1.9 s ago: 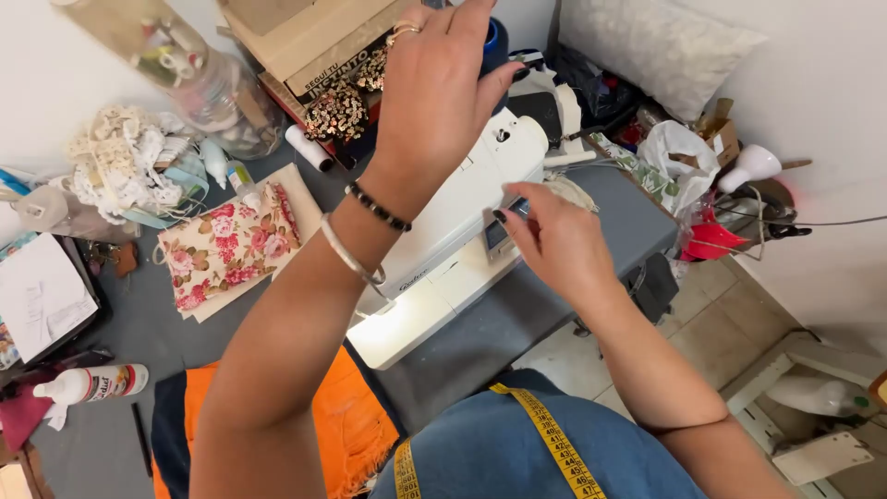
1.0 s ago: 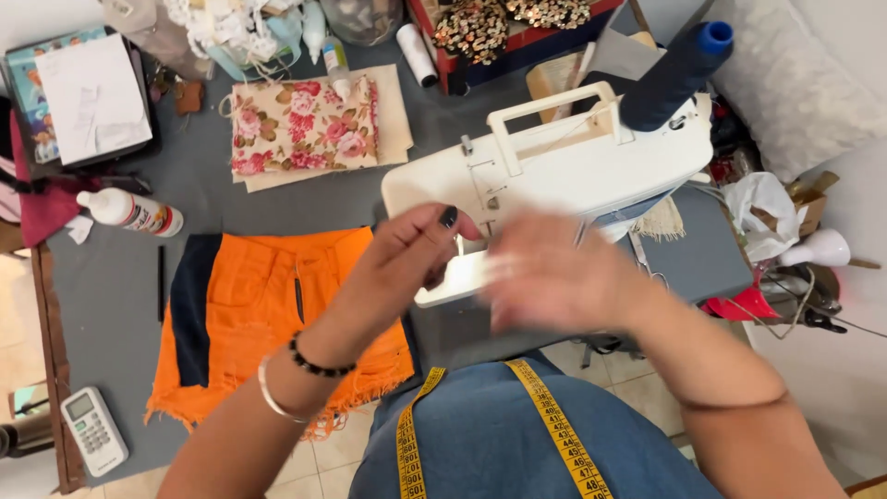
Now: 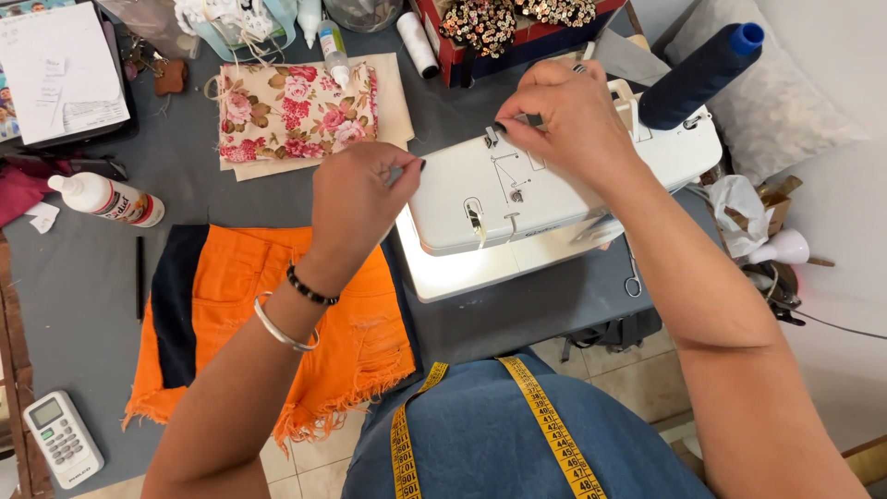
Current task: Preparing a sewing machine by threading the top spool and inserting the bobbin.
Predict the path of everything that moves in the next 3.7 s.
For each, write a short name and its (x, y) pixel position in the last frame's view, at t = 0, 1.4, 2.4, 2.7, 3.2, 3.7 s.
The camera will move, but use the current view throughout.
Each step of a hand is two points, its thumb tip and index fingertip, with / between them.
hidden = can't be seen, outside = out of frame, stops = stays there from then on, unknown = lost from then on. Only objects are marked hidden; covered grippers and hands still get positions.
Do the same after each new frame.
dark blue thread strand: (462, 143) (502, 190) (493, 183) (490, 183) (496, 192) (500, 201)
left hand: (413, 163)/(410, 181) (497, 272)/(496, 210) (483, 257)/(471, 176) (479, 259)/(469, 182) (481, 255)/(475, 191) (500, 249)/(474, 215)
right hand: (504, 126)/(501, 123) (522, 241)/(519, 209) (517, 266)/(499, 196) (531, 269)/(502, 197) (516, 268)/(516, 206) (513, 244)/(541, 213)

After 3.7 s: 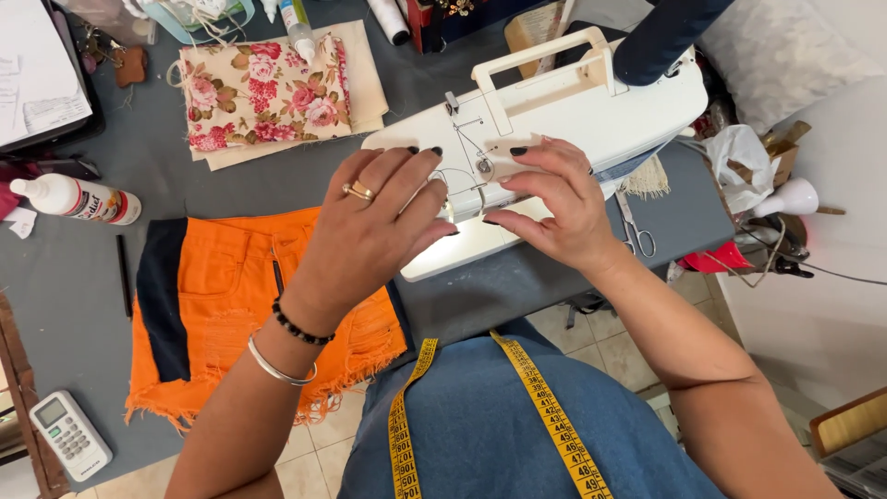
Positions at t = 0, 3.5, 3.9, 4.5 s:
dark blue thread strand: (464, 173) (518, 178) (488, 222) (475, 232)
right hand: (486, 217)/(510, 182) (505, 247)/(493, 233) (487, 266)/(486, 263) (468, 287)/(476, 281)

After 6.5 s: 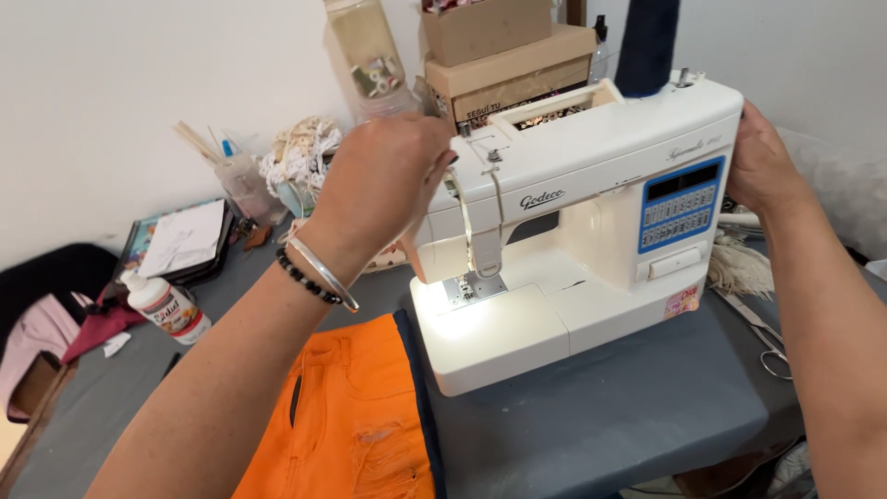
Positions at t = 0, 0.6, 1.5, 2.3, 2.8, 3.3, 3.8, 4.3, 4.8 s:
dark blue thread strand: (464, 215) (464, 252) (474, 313) (466, 266) (464, 268) (479, 339) (479, 289) stops
left hand: (443, 152)/(431, 174) (434, 294)/(445, 289) (490, 372)/(492, 361) (417, 304)/(429, 322) (422, 304)/(433, 312) (467, 353)/(466, 356) (453, 306)/(443, 328) (457, 303)/(450, 328) (459, 308)/(458, 327)
right hand: (750, 100)/(713, 92) (757, 139)/(756, 135) (483, 335)/(474, 328) (513, 267)/(513, 270) (490, 295)/(504, 295) (493, 348)/(497, 346) (512, 214)/(501, 223) (484, 219)/(478, 229) (496, 256)/(495, 267)

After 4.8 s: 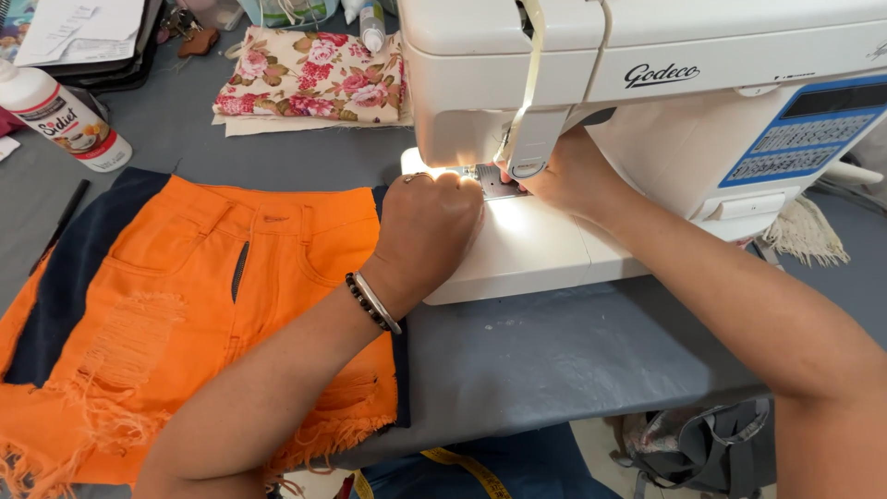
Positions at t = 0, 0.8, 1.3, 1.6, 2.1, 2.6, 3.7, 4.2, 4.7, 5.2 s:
left hand: (459, 197)/(453, 222) (472, 196)/(461, 215) (474, 194)/(462, 214) (474, 196)/(464, 215) (475, 194)/(464, 212) (476, 195)/(464, 213) (475, 193)/(465, 214) (475, 189)/(461, 214) (471, 184)/(456, 215) (469, 185)/(454, 217)
right hand: (521, 137)/(514, 152) (508, 165)/(510, 184) (510, 165)/(513, 184) (509, 163)/(513, 184) (509, 160)/(512, 182) (511, 168)/(512, 189) (514, 167)/(510, 185) (512, 167)/(512, 186) (518, 173)/(526, 185) (516, 174)/(525, 185)

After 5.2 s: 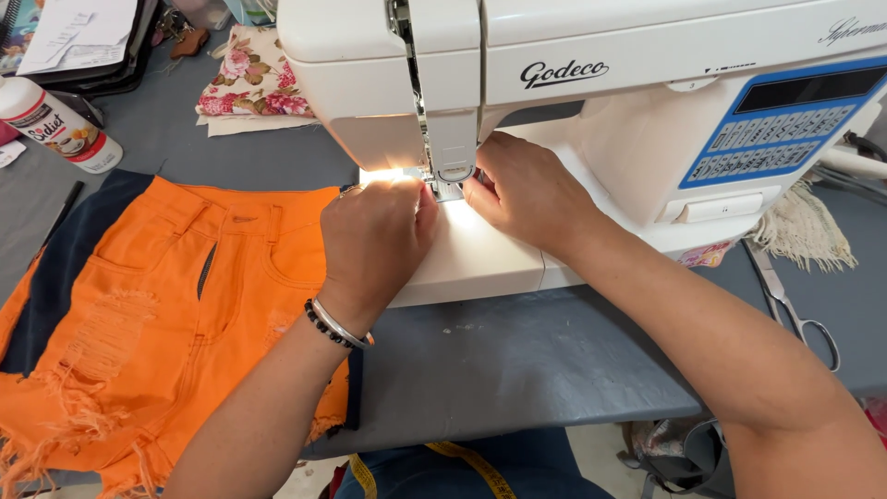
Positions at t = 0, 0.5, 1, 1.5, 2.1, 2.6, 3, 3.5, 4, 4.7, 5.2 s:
dark blue thread strand: (446, 184) (442, 183) (446, 182) (446, 181) (432, 180) stops
left hand: (418, 190)/(405, 223) (419, 189)/(407, 204) (420, 184)/(411, 190) (426, 193)/(424, 186) (428, 214)/(423, 180) (423, 212)/(423, 178) (424, 213)/(423, 177) (429, 214)/(426, 178) (424, 212)/(424, 177) (429, 213)/(425, 177) (420, 209)/(422, 176)
right hand: (470, 178)/(482, 188) (465, 175)/(482, 186) (463, 174)/(481, 184) (463, 176)/(481, 184) (440, 186)/(451, 171) (437, 186)/(446, 176) (438, 179)/(448, 170) (439, 184)/(441, 174) (444, 180)/(448, 169) (438, 184)/(439, 172) (437, 180)/(440, 172)

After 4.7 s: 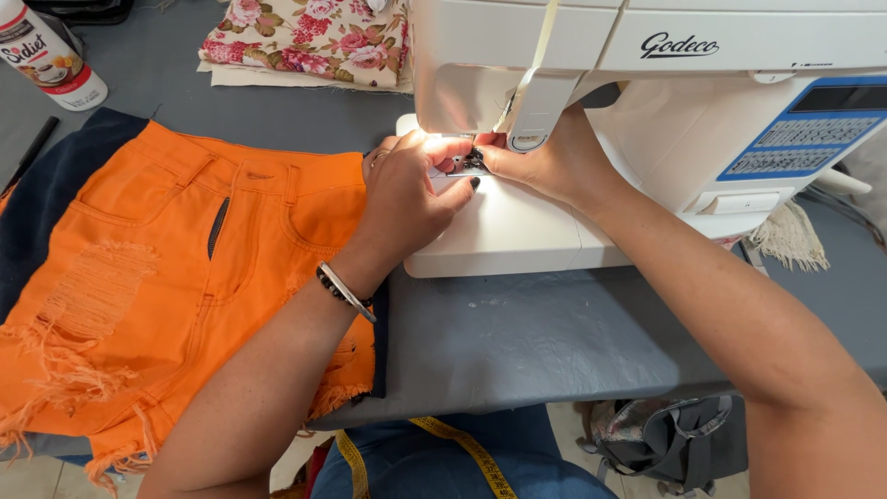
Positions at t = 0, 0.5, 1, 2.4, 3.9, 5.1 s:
left hand: (471, 184)/(469, 148) (462, 179)/(466, 146) (451, 168)/(456, 149) (469, 162)/(465, 166) (467, 172)/(466, 143) (448, 177)/(454, 146)
right hand: (486, 154)/(489, 143) (487, 150)/(491, 143) (503, 160)/(517, 159) (511, 160)/(528, 167) (509, 156)/(523, 163) (506, 145)/(518, 142)

